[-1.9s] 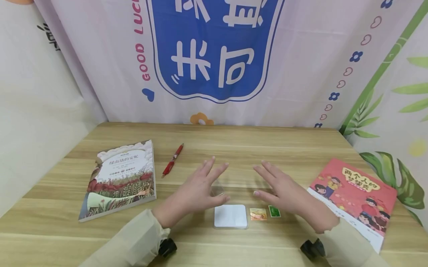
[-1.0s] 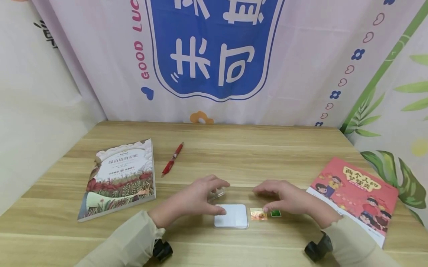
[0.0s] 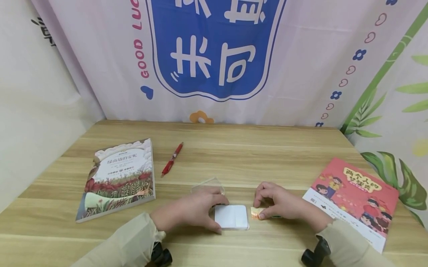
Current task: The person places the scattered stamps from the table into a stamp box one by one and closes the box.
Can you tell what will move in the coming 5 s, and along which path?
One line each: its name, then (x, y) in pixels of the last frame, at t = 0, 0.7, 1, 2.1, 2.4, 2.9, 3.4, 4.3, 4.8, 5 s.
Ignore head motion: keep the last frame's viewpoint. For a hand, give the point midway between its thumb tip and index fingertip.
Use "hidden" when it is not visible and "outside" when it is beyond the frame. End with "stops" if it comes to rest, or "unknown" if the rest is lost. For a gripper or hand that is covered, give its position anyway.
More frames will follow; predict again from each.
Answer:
orange-yellow stamp: (257, 213) (257, 212) (256, 210) (243, 205) (235, 208) (230, 211) (228, 214) stops
right hand: (250, 213) (252, 211) (250, 207) (239, 200) (233, 203) (226, 203) (224, 205) (230, 195) (249, 194) (255, 196)

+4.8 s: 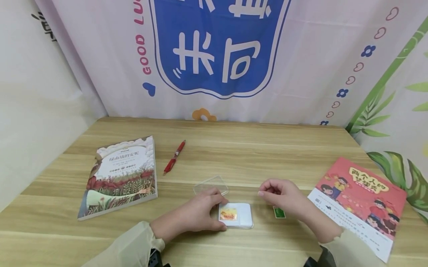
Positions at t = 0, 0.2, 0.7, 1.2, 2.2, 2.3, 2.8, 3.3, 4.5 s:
green stamp: (279, 212) (279, 212) (279, 212) (279, 212) (280, 212) (280, 212) (278, 208) (269, 206) (249, 212)
right hand: (253, 194) (258, 196) (268, 202) (271, 207) (274, 208) (273, 208) (272, 204) (265, 203) (243, 208)

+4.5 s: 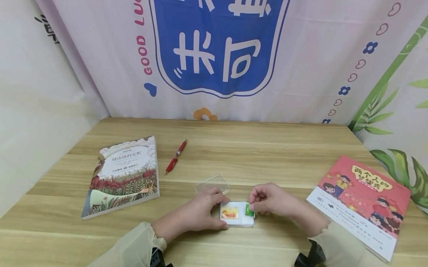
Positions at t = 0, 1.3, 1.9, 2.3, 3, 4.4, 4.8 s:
clear plastic box lid: (213, 185) (213, 185) (213, 185) (213, 185) (213, 189) (224, 192) (231, 196)
right hand: (245, 207) (238, 207) (234, 195) (221, 174) (213, 184) (224, 187) (230, 194)

